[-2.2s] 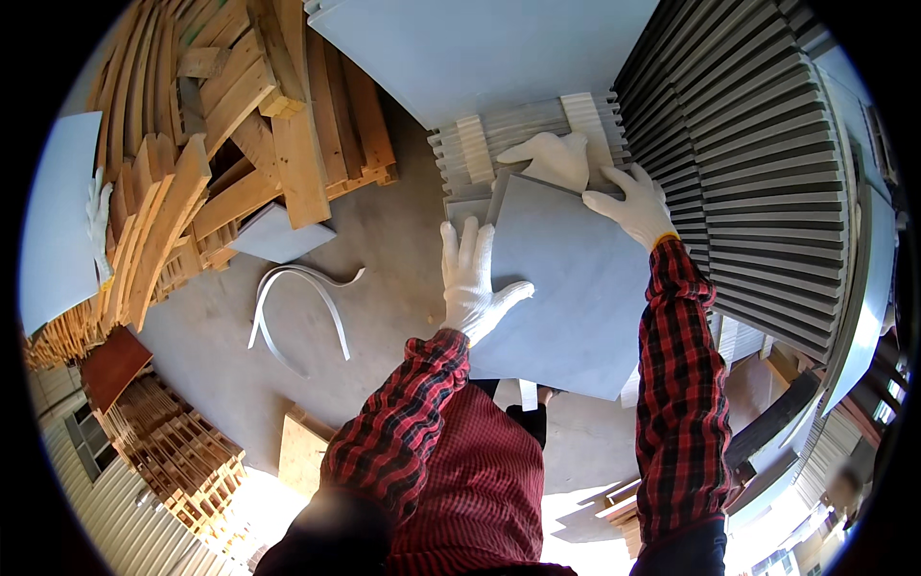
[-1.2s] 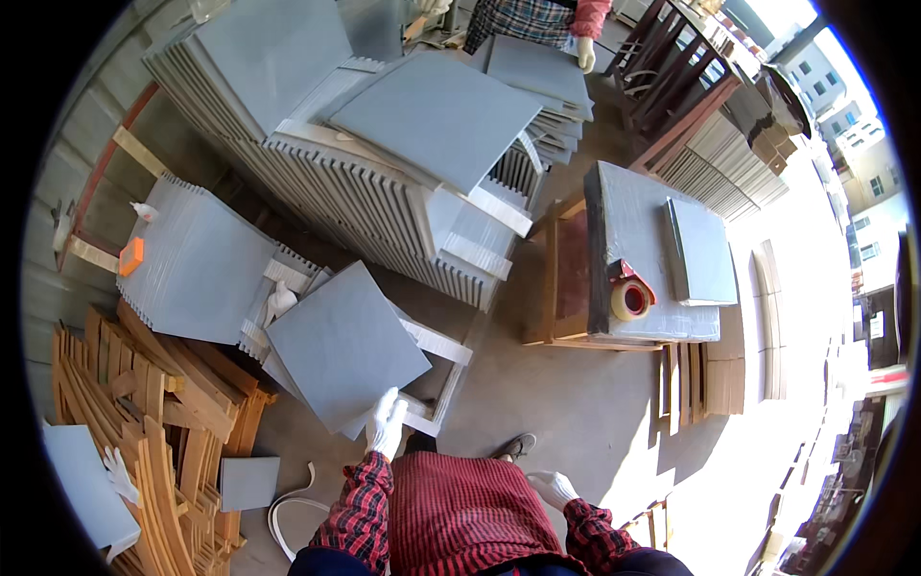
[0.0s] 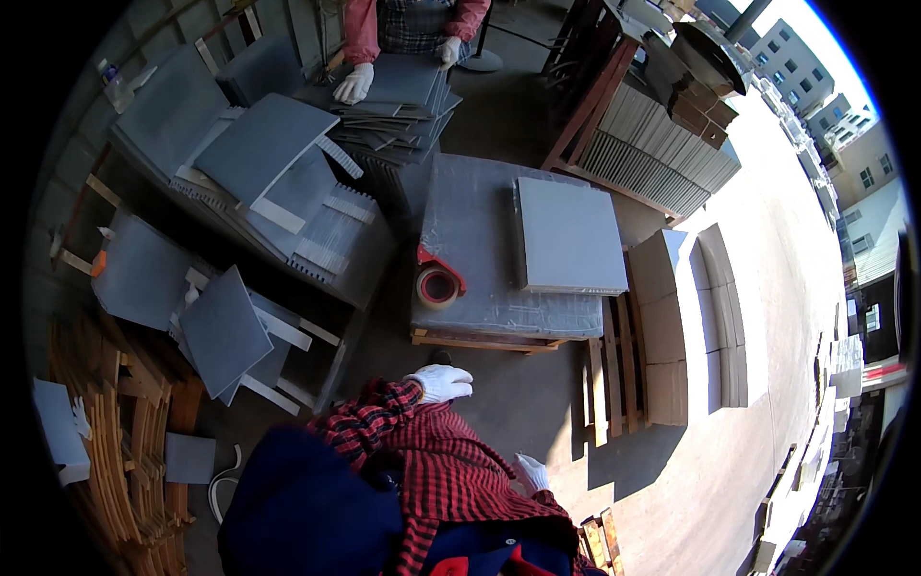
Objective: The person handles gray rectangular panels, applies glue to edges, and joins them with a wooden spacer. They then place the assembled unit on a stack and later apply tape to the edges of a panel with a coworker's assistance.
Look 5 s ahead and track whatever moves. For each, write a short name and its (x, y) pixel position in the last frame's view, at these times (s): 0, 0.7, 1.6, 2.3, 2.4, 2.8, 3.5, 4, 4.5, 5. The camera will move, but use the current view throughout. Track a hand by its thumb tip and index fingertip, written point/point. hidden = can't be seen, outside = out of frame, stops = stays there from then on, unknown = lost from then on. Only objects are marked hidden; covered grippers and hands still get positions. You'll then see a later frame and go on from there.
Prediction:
stack of gray panels: (568, 236) (568, 236) (560, 242) (574, 225) (568, 224) (561, 219) (515, 195) (518, 224) (536, 223) (536, 223)
left hand: (470, 391)/(468, 381) (541, 271)/(506, 265) (549, 267)/(508, 272) (531, 265)/(505, 262) (524, 266)/(506, 262) (531, 254)/(521, 251) (521, 255)/(513, 245) (496, 329)/(485, 325) (480, 452)/(474, 445) (490, 572)/(487, 560)
right hand: (516, 457)/(511, 458) (599, 347)/(601, 347) (609, 251)/(595, 265) (618, 236)/(625, 243) (610, 234)/(622, 234) (592, 223)/(610, 213) (534, 213)/(543, 171) (516, 228)/(507, 219) (485, 408)/(467, 405) (452, 468)/(449, 460)

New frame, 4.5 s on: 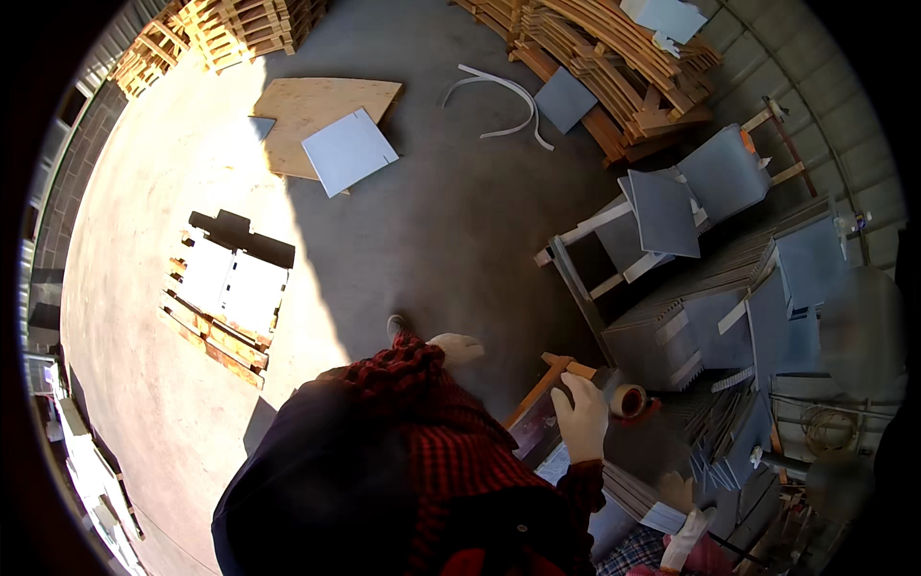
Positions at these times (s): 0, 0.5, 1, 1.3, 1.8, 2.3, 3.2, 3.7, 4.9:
white cardboard box: (350, 151) (350, 151) (350, 151) (350, 151) (344, 152) (316, 161) (477, 367) (569, 518) (616, 532)
left hand: (478, 354)/(480, 352) (342, 261)/(349, 269) (340, 267)/(349, 273) (386, 246)/(394, 260) (402, 212)/(414, 221) (341, 211)/(307, 237) (583, 364)/(584, 377) (650, 452)/(659, 454) (647, 498)/(648, 512)
right hand: (560, 395)/(568, 382) (470, 318)/(475, 320) (423, 188)/(439, 187) (399, 166)/(415, 162) (386, 166)/(400, 169) (388, 131)/(388, 136) (361, 349)/(353, 365) outside (577, 573)/(590, 569)

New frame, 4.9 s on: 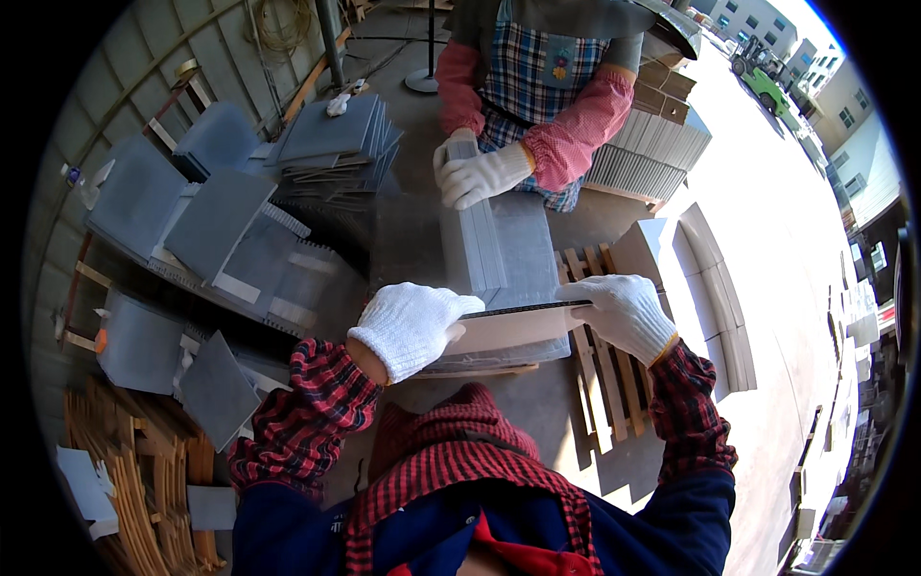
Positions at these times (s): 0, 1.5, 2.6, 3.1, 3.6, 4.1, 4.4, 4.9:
white cardboard box: (515, 323) (499, 413) (518, 364) (530, 376) (648, 392) (605, 345) (582, 343) (555, 364)
left hand: (459, 332)/(471, 304) (441, 402)/(447, 395) (492, 395)/(493, 338) (483, 365)/(480, 350) (459, 378)/(452, 340) (444, 342)/(433, 325) (456, 363)/(456, 339) (492, 383)/(510, 375)
right hand: (580, 311)/(567, 294) (559, 385)/(571, 380) (564, 389)/(570, 342) (556, 371)/(565, 357) (640, 386)/(643, 344) (590, 329)/(595, 309) (576, 320)/(576, 295) (563, 373)/(562, 322)

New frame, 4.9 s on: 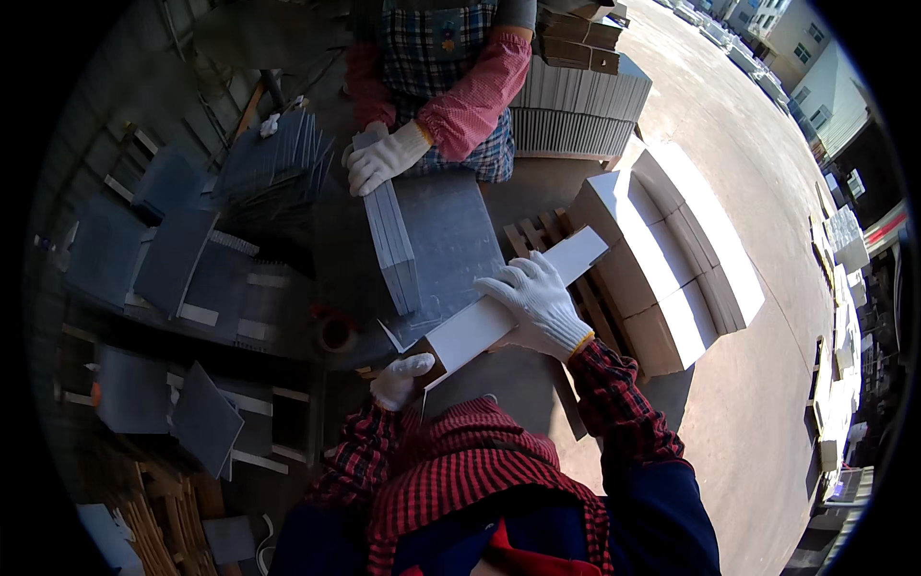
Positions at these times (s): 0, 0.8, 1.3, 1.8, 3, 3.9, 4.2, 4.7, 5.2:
white cardboard box: (478, 328) (659, 251) (578, 209) (544, 205) (382, 142) (374, 159) (358, 150) (354, 137) (357, 138)
left hand: (425, 359)/(447, 350) (640, 384)/(651, 363) (525, 375)/(545, 342) (361, 200)/(388, 198) (301, 38)/(293, 11) (322, 22)/(334, 32) (325, 22)/(342, 30) (322, 33)/(333, 35) (336, 25)/(343, 32)
right hand: (502, 339)/(486, 285) (702, 369)/(679, 341) (618, 332)/(603, 312) (493, 352)/(506, 342) (411, 284)/(424, 280) (397, 266)/(416, 259) (380, 253)/(403, 246) (385, 206)/(456, 168) (382, 205)/(496, 175)

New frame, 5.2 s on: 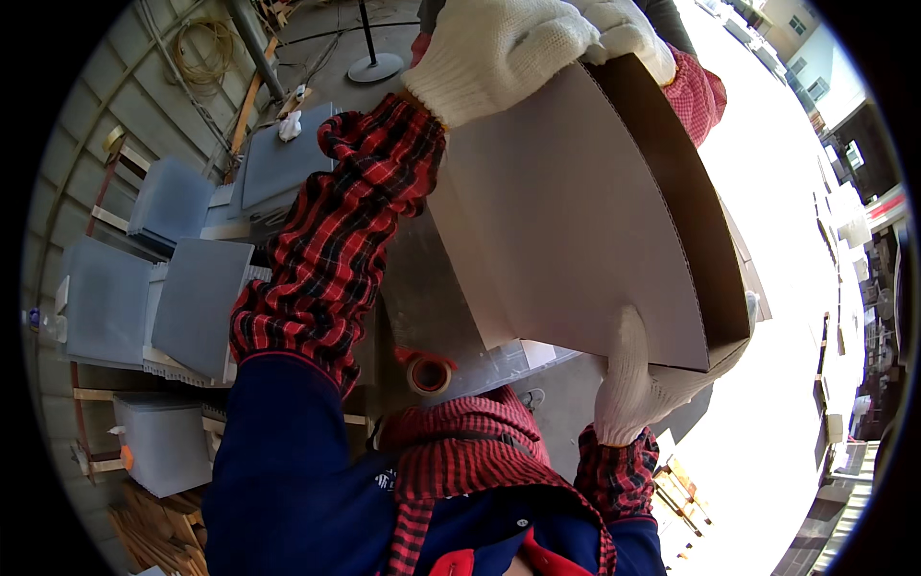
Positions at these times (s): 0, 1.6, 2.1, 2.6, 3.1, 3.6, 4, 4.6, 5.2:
white cardboard box: (590, 223) (502, 267) (515, 275) (507, 267) (495, 305) (491, 243) (494, 300) (484, 245) (449, 222)
red tape dispenser: (427, 372) (427, 372) (427, 372) hidden hidden hidden (540, 450) (591, 418) (522, 306)
left hand: (550, 27)/(533, 33) (488, 217)/(467, 177) (503, 222)/(485, 186) (460, 228)/(461, 217) (562, 300)/(566, 290) (552, 297)/(558, 291) (540, 287)/(545, 278) (543, 286)/(552, 274) (474, 203)/(505, 251)
right hand: (603, 304)/(726, 289) (539, 301)/(548, 280) (563, 333)/(562, 292) (527, 331)/(541, 292) (533, 345)/(538, 317) (425, 361)/(434, 346) (550, 459)/(539, 447) (604, 434)/(605, 389) (549, 333)/(575, 280)

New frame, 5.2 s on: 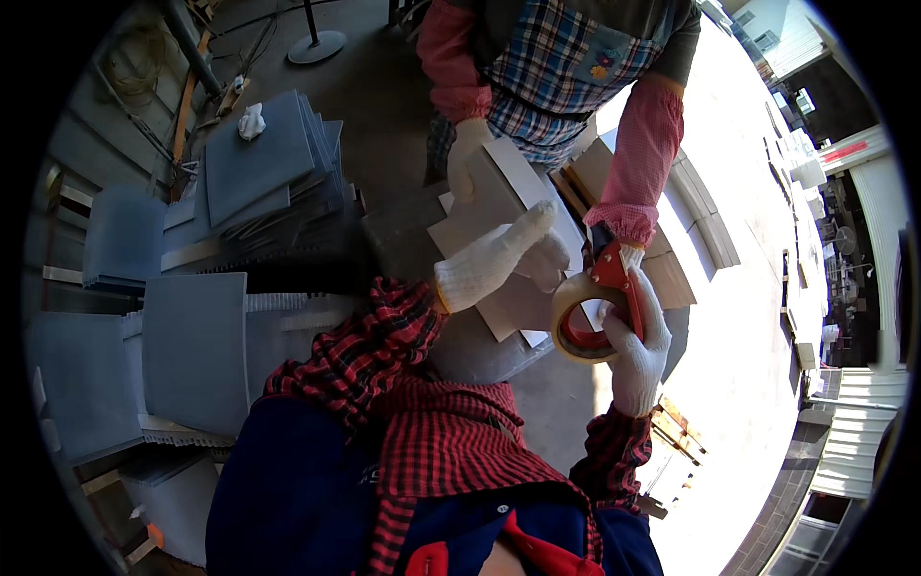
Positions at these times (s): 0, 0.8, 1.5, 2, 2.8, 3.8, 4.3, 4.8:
white cardboard box: (504, 230) (504, 230) (504, 230) (504, 230) (511, 244) (547, 257) (534, 263) (524, 256)
red tape dispenser: (597, 305) (622, 300) (551, 223) (549, 226) (568, 260) (609, 367) (535, 389) (475, 403)
left hand: (539, 208)/(561, 250) (522, 143)/(495, 178) (476, 163)/(461, 168) (442, 187)/(450, 155) (489, 209)/(537, 169) (578, 312)/(589, 260) (574, 303)/(581, 301) (564, 307)/(579, 304)
right hand: (614, 324)/(625, 272) (635, 359)/(650, 315) (571, 278)/(574, 235) (573, 278)/(576, 240) (581, 290)/(578, 250) (606, 394)/(604, 363) (533, 396)/(528, 380) (455, 360)/(463, 344)

